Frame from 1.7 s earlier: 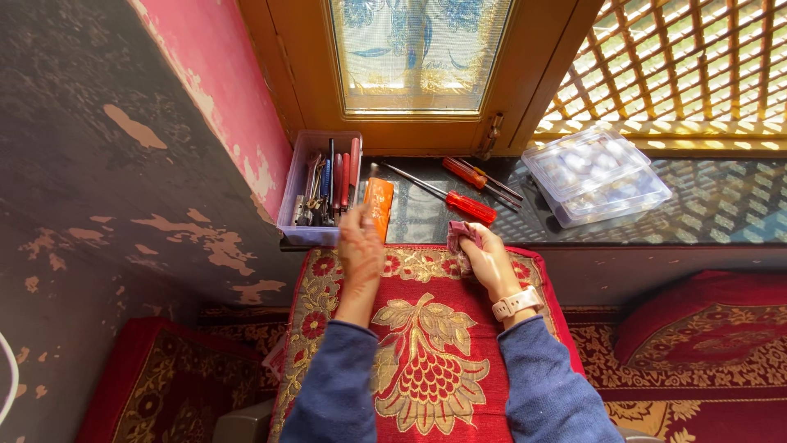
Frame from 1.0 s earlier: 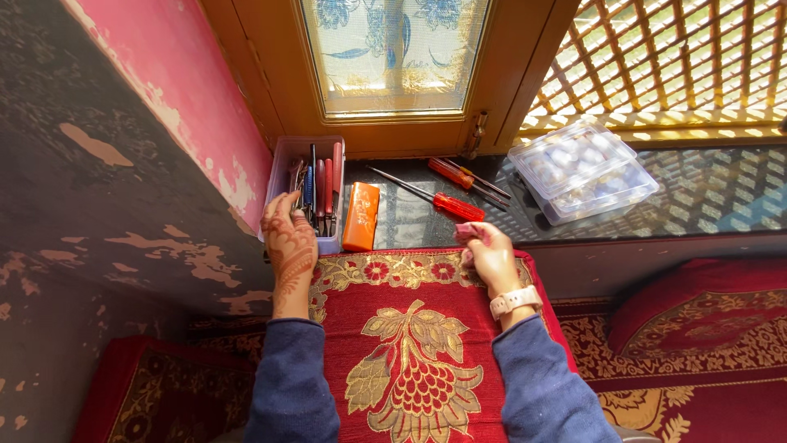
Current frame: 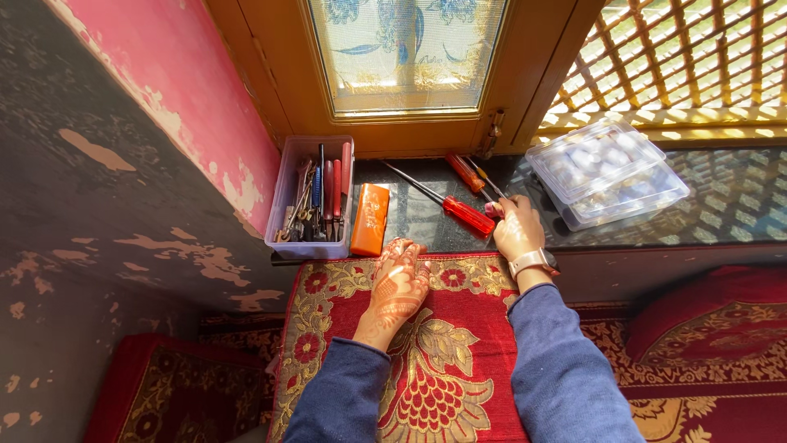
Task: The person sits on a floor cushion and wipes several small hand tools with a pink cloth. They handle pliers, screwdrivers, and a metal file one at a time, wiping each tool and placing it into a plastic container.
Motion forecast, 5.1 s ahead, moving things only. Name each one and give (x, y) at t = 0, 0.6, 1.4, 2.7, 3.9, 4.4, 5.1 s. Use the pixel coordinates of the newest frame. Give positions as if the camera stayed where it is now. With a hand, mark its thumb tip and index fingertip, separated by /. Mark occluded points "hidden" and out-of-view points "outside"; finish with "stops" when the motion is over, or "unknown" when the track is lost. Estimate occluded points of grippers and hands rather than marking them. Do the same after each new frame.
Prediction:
pink cloth: (494, 210) (527, 224) (423, 264) (462, 232) (491, 232) (455, 237) (450, 240)
thin metal tool with yellow band: (484, 176) (525, 199) (407, 228) (442, 242) (465, 255) (451, 239) (453, 230)
left hand: (426, 268)/(422, 251) (429, 266)/(421, 255) (409, 239)/(423, 250) (429, 260)/(440, 263) (449, 278)/(453, 272) (444, 272)/(445, 268) (421, 247)/(424, 256)
right hand: (504, 221)/(498, 202) (524, 230)/(533, 234) (417, 274)/(409, 262) (466, 242)/(460, 237) (494, 221)/(485, 222) (450, 236)/(439, 239) (449, 235)/(434, 238)

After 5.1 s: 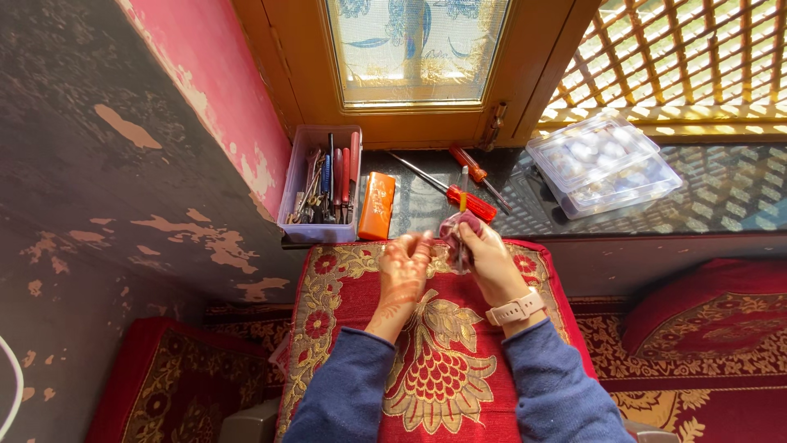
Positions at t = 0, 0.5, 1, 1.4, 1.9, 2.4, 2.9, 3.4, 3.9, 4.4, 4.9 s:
pink cloth: (459, 229) (426, 264) (435, 262) (440, 245) (455, 270) (440, 260) (453, 264) (477, 236) (519, 231) (476, 240) (497, 242)
thin metal tool with yellow band: (462, 217) (386, 236) (399, 234) (419, 243) (399, 242) (401, 234) (410, 214) (477, 239) (467, 240) (466, 235) (458, 232)
left hand: (430, 235)/(432, 245) (379, 212)/(380, 224) (388, 214)/(392, 225) (413, 229)/(413, 237) (389, 223)/(398, 230) (392, 220)/(406, 223) (415, 236)/(424, 253) (458, 269)/(459, 261) (451, 266)/(452, 270) (446, 256)/(449, 271) (443, 253)/(447, 268)
right hand: (458, 224)/(443, 227) (430, 265)/(419, 264) (437, 264)/(424, 260) (453, 229)/(430, 229) (457, 270)/(451, 267) (433, 265)/(432, 260) (453, 251)/(447, 256) (479, 226)/(471, 230) (520, 222)/(511, 222) (462, 235)/(459, 241) (515, 217)/(494, 224)

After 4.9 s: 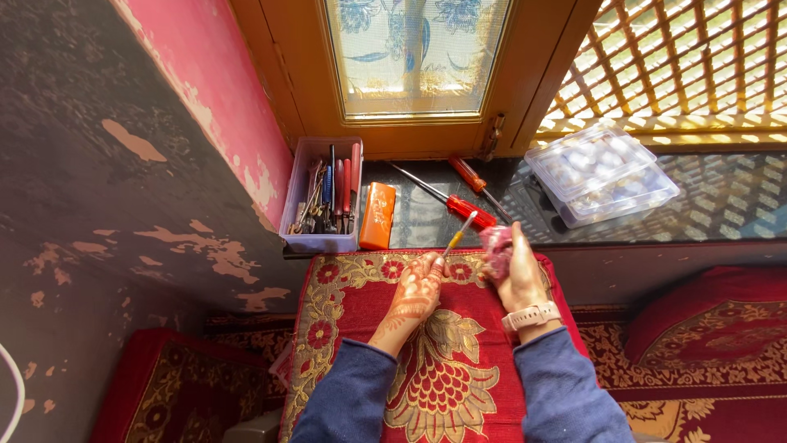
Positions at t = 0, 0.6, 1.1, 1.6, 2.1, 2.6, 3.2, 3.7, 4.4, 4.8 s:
pink cloth: (496, 249) (500, 238) (478, 246) (478, 254) (460, 258) (451, 286) (432, 270) (435, 266) (440, 273) (478, 243)
thin metal tool with yellow band: (456, 239) (470, 256) (461, 254) (449, 236) (456, 251) (405, 254) (419, 262) (437, 274) (414, 222) (448, 233)
left hand: (442, 260)/(447, 275) (449, 270)/(452, 281) (446, 268)/(448, 282) (437, 261)/(422, 236) (428, 248)/(435, 243) (394, 237)/(398, 245) (412, 243)/(414, 254) (420, 243)/(417, 258) (429, 245)/(436, 252) (434, 260)/(443, 263)
right hand: (512, 224)/(492, 231) (506, 228)/(491, 233) (476, 237)/(468, 240) (487, 229)/(469, 237) (460, 239)/(446, 256) (447, 275)/(446, 283) (434, 278)/(428, 287) (442, 262)/(429, 261) (436, 271)/(436, 285) (488, 227)/(469, 231)

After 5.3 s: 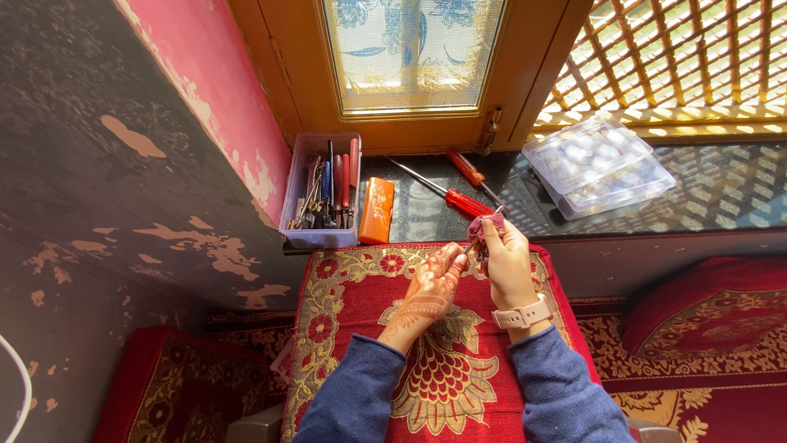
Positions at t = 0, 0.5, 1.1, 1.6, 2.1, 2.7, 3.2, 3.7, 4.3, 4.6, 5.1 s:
pink cloth: (483, 231) (501, 236) (467, 250) (472, 242) (471, 243) (510, 233) (456, 240) (479, 246) (437, 257) (419, 276) (437, 265)
thin metal tool with yellow band: (481, 231) (465, 232) (469, 227) (473, 228) (471, 234) (488, 246) (456, 227) (490, 214) (422, 214) (345, 189) (315, 177)
left hand: (463, 253)/(464, 254) (451, 256)/(458, 263) (446, 279)/(439, 279) (450, 257)/(455, 261) (454, 254)/(456, 265) (470, 260)/(466, 263) (454, 260)/(458, 255) (466, 271)/(468, 278) (430, 237)/(431, 233) (358, 210)/(361, 216) (307, 175)/(306, 188)
right hand: (487, 219)/(476, 225) (512, 219)/(498, 222) (465, 228)/(456, 236) (464, 229)/(459, 237) (471, 224)/(463, 238) (515, 216)/(506, 226) (464, 238)/(454, 227) (507, 213)/(478, 233) (435, 249)/(427, 251) (418, 276)/(415, 280) (433, 260)/(431, 271)

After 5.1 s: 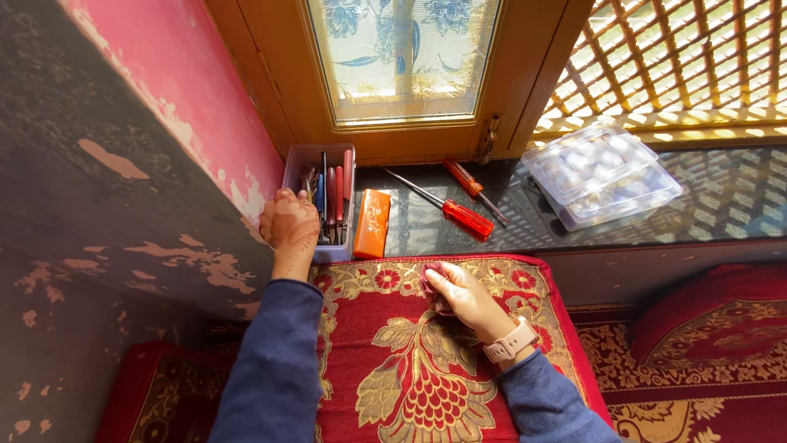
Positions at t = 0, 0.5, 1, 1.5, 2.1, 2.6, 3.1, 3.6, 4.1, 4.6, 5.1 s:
pink cloth: (432, 278) (496, 221) (509, 230) (521, 246) (507, 252) (455, 256) (510, 248) (448, 256) (479, 245) (477, 244) (444, 248)
orange-handled screwdriver: (472, 188) (472, 188) (477, 197) (499, 193) (425, 248) (443, 257) (468, 274) (434, 259) (444, 273) (444, 276) (439, 256)
left hand: (300, 190)/(299, 203) (397, 242)/(404, 245) (413, 248)/(418, 251) (423, 248)/(417, 233) (423, 269)/(405, 255) (446, 267)/(438, 253) (463, 270)/(450, 264) (449, 266)/(423, 240) (455, 270)/(444, 269) (454, 268)/(445, 266) (437, 252)/(427, 246)
right hand: (428, 273)/(425, 284) (496, 228)/(494, 220) (500, 232)/(507, 229) (524, 230)/(515, 225) (514, 232)/(501, 227) (455, 241)/(446, 238) (529, 233)/(515, 226) (452, 243)/(436, 239) (493, 227)/(474, 223) (480, 233)/(474, 230) (453, 242)/(444, 243)

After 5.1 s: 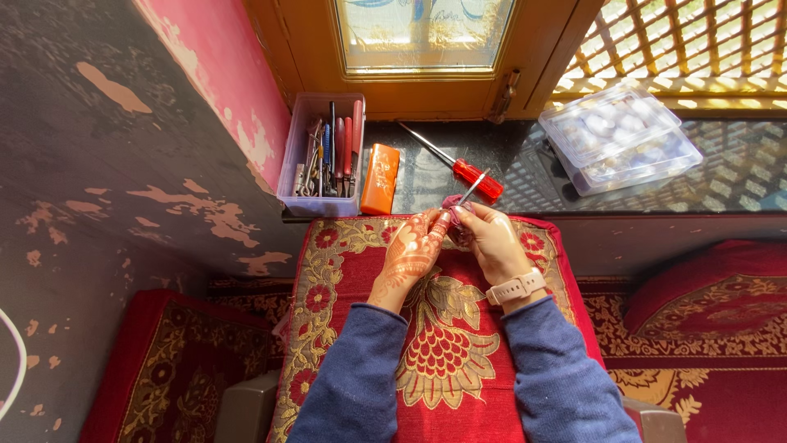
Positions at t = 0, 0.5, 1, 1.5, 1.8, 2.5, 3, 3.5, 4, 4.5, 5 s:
pink cloth: (455, 212) (525, 200) (535, 202) (439, 220) (443, 247) (450, 249) (448, 244) (446, 219) (439, 241) (454, 214) (428, 249)
orange-handled screwdriver: (453, 213) (468, 229) (463, 221) (413, 198) (422, 201) (429, 203) (445, 212) (440, 212) (410, 204) (446, 220) (399, 199)
left hand: (447, 214)/(437, 209) (468, 231)/(467, 240) (466, 222)/(456, 232) (431, 199)/(428, 202) (419, 192)/(429, 192) (412, 193)/(424, 189) (435, 203)/(448, 197) (439, 206)/(446, 200) (402, 187)/(412, 183) (444, 204)/(454, 200) (389, 189)/(395, 178)
right hand: (464, 206)/(455, 206) (540, 186)/(528, 184) (550, 190)/(539, 185) (428, 230)/(428, 210) (447, 213)/(442, 231) (455, 209)/(433, 218) (457, 202)/(434, 211) (444, 214)/(433, 213) (434, 230)/(421, 227) (452, 208)/(436, 199) (421, 244)/(411, 242)

